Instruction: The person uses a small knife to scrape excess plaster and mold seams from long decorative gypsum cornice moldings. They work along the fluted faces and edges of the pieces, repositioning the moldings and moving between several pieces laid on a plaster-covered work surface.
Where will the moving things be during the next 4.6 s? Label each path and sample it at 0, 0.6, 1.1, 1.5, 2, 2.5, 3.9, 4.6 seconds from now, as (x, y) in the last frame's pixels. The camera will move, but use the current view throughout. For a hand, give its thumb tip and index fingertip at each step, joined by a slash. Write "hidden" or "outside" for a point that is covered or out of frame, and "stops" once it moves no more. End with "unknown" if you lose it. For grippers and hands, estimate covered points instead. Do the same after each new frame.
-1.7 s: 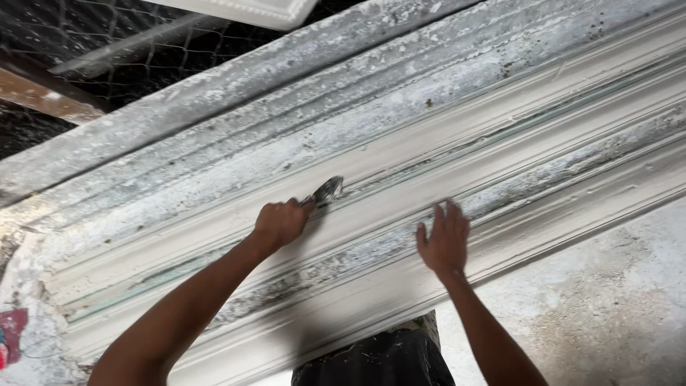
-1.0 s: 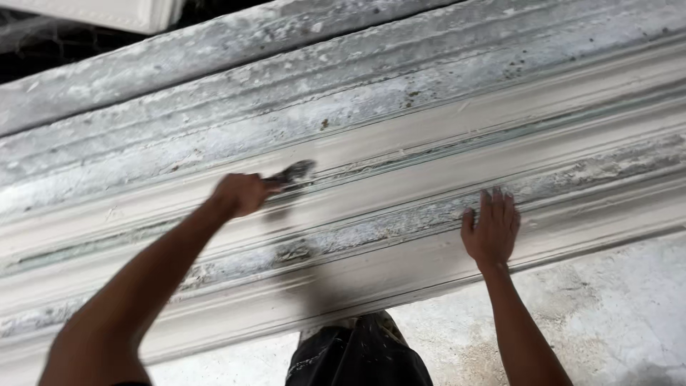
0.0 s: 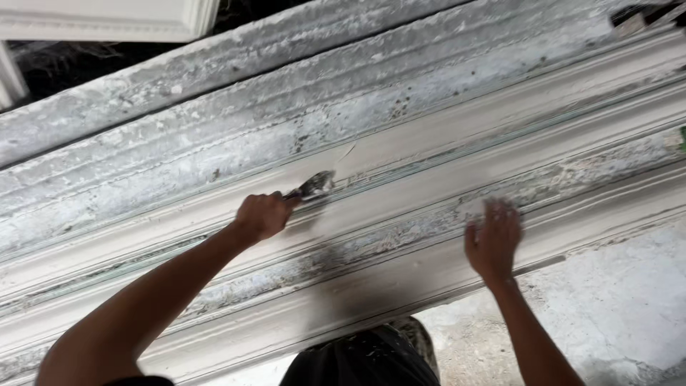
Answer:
small scraping knife with purple handle: (305, 190) (413, 156) (439, 148) (470, 143) (461, 149) (506, 135) (580, 108) (619, 96)
left hand: (293, 210)/(304, 198) (400, 179)/(409, 171) (427, 167)/(435, 157) (455, 162)/(454, 158) (468, 162)/(467, 155) (498, 155)/(499, 145) (585, 127)/(583, 122) (623, 120)/(619, 113)
right hand: (470, 221)/(488, 198) (550, 188)/(562, 169) (629, 134)/(641, 111) (629, 93)/(638, 74) (627, 100)/(634, 79) (625, 101)/(635, 81) (669, 99)/outside (670, 106)/outside

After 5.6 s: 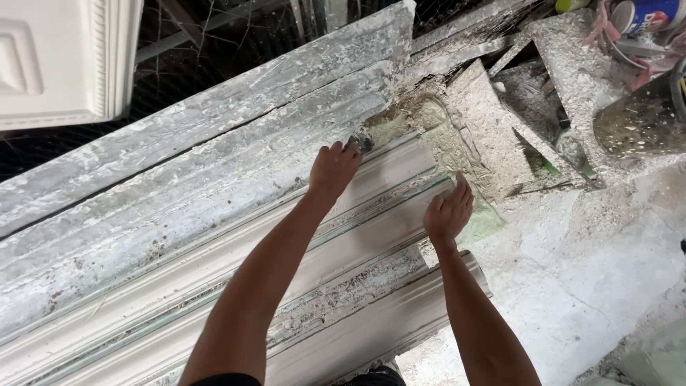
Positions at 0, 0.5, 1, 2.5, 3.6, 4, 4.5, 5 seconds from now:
small scraping knife with purple handle: (355, 147) (263, 216) outside outside outside outside outside outside
left hand: (345, 165)/(351, 158) (266, 241)/(248, 220) outside outside outside outside outside outside
right hand: (443, 194)/(461, 171) (441, 177)/(464, 153) (247, 316)/(238, 298) outside outside outside outside outside

